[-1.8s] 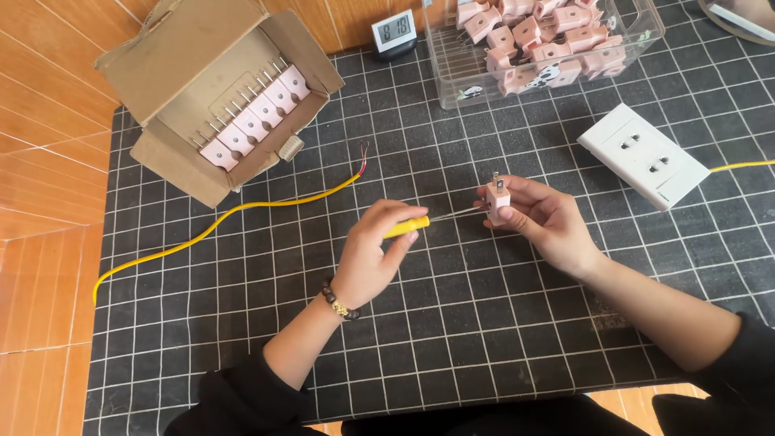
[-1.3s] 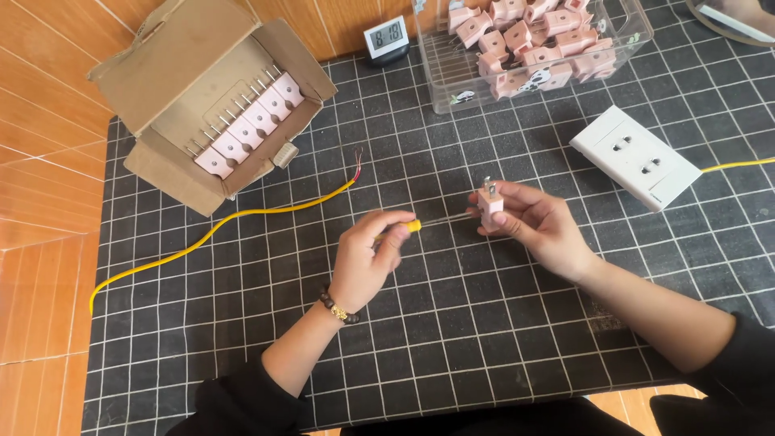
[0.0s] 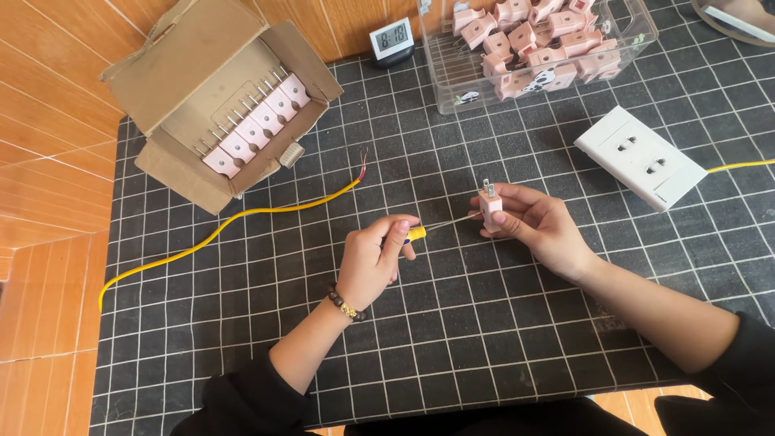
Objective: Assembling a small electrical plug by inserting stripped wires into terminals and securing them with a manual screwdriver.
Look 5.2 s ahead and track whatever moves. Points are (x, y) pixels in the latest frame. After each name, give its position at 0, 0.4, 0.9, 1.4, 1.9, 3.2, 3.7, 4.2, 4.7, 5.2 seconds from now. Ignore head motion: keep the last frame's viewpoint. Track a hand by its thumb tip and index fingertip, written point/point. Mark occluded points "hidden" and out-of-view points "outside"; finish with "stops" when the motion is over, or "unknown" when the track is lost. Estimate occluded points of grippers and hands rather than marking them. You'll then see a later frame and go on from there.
pink plug cover half: (494, 210) (495, 209) (496, 207) (496, 206) (497, 207) (500, 199) (521, 178) (530, 179) (529, 169) (529, 169)
pink plug base half: (486, 212) (486, 211) (488, 209) (489, 209) (488, 209) (497, 202) (515, 181) (528, 183) hidden hidden
left hand: (403, 226)/(415, 223) (403, 224)/(418, 223) (425, 236)/(423, 208) (420, 235)/(423, 213) (412, 226)/(416, 215) stops
right hand: (494, 215)/(483, 187) (494, 213)/(485, 186) (494, 209)/(484, 185) (495, 207)/(485, 185) (495, 208)/(484, 185) (510, 187)/(487, 187) (524, 175)/(517, 156) (522, 187)/(525, 164) (497, 213)/(497, 211) (493, 205)/(492, 199)

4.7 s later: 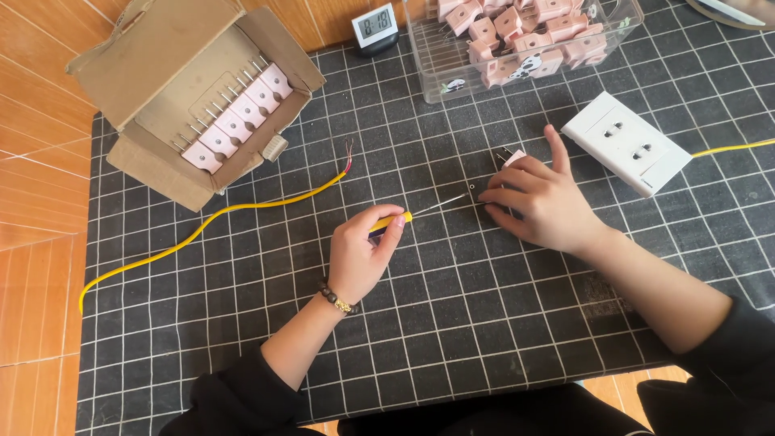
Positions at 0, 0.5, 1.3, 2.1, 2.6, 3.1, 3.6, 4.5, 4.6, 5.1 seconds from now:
pink plug cover half: (516, 159) (516, 159) (522, 166) (481, 217) (511, 160) (510, 160) (510, 160) (510, 160) (510, 160) (544, 138)
pink plug base half: hidden hidden (520, 170) (476, 234) (479, 229) (478, 229) (492, 201) (532, 143) (528, 151) (528, 151)
small dark screw: (477, 202) (482, 197) (489, 188) stops
right hand: (487, 202)/(487, 201) (483, 194)/(482, 188) (515, 181)/(526, 153) (477, 235)/(473, 204) (517, 164)/(513, 153) (484, 226)/(485, 201) (501, 207)/(495, 196) (522, 172)/(522, 144) (506, 181)/(513, 149) (530, 151)/(540, 124)

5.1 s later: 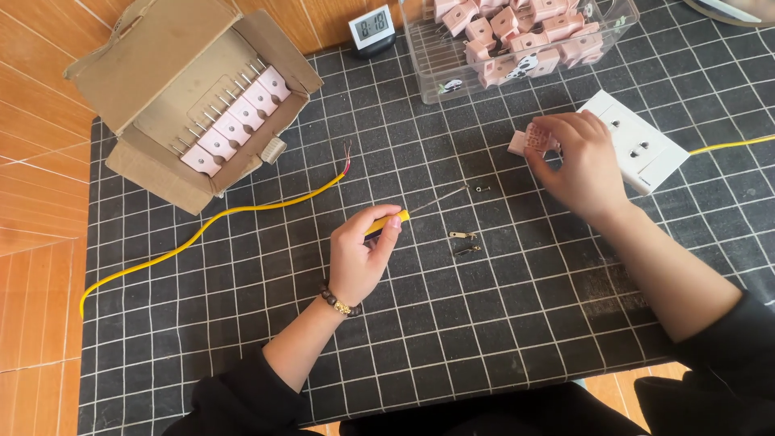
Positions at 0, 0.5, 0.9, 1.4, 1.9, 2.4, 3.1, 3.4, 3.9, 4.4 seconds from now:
pink plug cover half: (540, 138) (527, 140) (524, 146) stops
metal plug prong: (463, 235) (463, 235) (463, 235) (463, 235) (466, 231) (479, 230) (476, 234) (479, 239) (480, 211) (498, 197)
right hand: (527, 150)/(536, 124) (516, 153)/(525, 126) (518, 160)/(530, 115) (497, 188)/(493, 161) (478, 247)/(472, 242) (482, 243)/(485, 230) (488, 234)/(487, 230) (487, 236)/(487, 233) (482, 229)/(471, 203) (491, 205)/(488, 196)

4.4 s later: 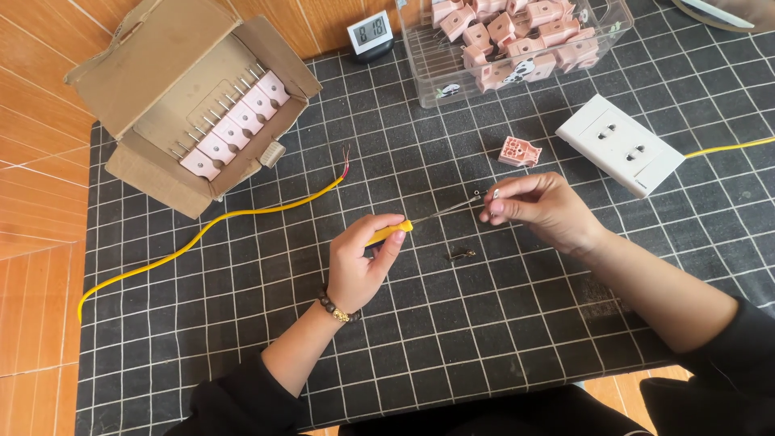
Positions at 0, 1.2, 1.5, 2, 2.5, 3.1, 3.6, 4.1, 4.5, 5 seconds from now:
left hand: (402, 231)/(403, 217) (409, 237)/(414, 225) (410, 239)/(417, 228) (394, 227)/(409, 221) (399, 232)/(411, 227) (408, 236)/(412, 219) (399, 231)/(411, 228) (411, 236)/(410, 211) (395, 227)/(408, 231) (402, 228)/(412, 232)

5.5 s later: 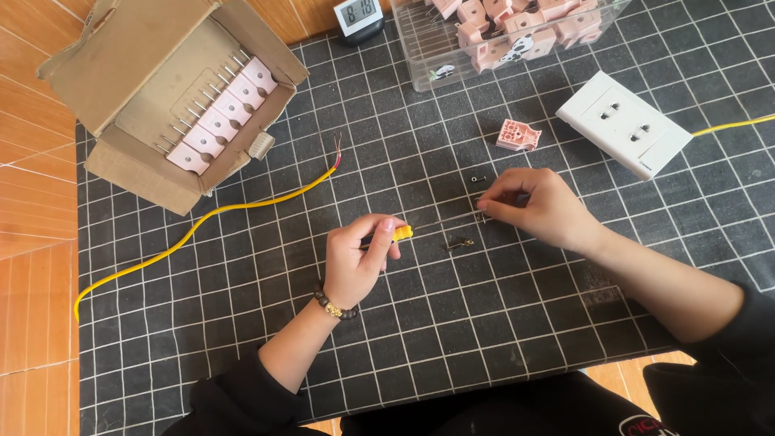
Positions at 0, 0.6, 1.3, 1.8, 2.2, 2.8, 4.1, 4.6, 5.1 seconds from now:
metal plug prong: (460, 243) (460, 243) (464, 240) (474, 220) (488, 201) (490, 191) stops
left hand: (390, 222)/(403, 227) (391, 222)/(403, 226) (387, 221)/(402, 225) (385, 221)/(401, 225) (400, 224)/(404, 212) (402, 236)/(407, 220) (403, 231)/(401, 196) (399, 224)/(403, 210) (385, 222)/(398, 216)
right hand: (481, 207)/(479, 202) (471, 233)/(467, 221) (469, 239)/(459, 232) (471, 233)/(459, 223) (485, 206)/(478, 201) (490, 191)/(482, 186) (484, 198)/(484, 197) stops

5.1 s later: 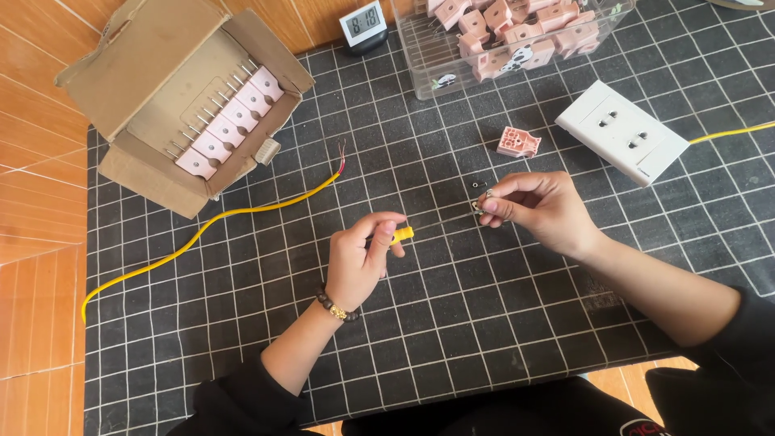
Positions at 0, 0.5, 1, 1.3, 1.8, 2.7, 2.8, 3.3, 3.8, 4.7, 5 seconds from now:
yellow-handled screwdriver: (406, 233) (407, 227) (408, 231) (425, 251) stops
metal plug prong: (487, 199) (489, 193) (491, 187) (491, 184) (489, 188) (489, 189) (488, 190) (478, 215) (469, 236) (469, 229) (473, 226)
yellow cable with stripped ends: (214, 217) (214, 217) (214, 217) (214, 217) (214, 217) (213, 251) (220, 259) (263, 275) (265, 272) (266, 273) (270, 280)
left hand: (388, 225)/(401, 219) (407, 234)/(406, 210) (400, 220)/(405, 221) (427, 254)/(429, 244) (340, 208)/(336, 182) (342, 217)/(342, 212) (357, 220)/(357, 209) (430, 261)/(442, 252) (430, 265)/(441, 253) (433, 269)/(444, 260) (438, 267)/(448, 257)
right hand: (482, 205)/(481, 205) (485, 200)/(484, 201) (487, 191)/(484, 190) (490, 184)/(484, 184) (486, 188)/(483, 187) (486, 192)/(481, 188) (485, 192)/(481, 188) (476, 217)/(471, 212) (471, 239)/(463, 231) (467, 228)/(458, 228) (473, 218)/(463, 218)

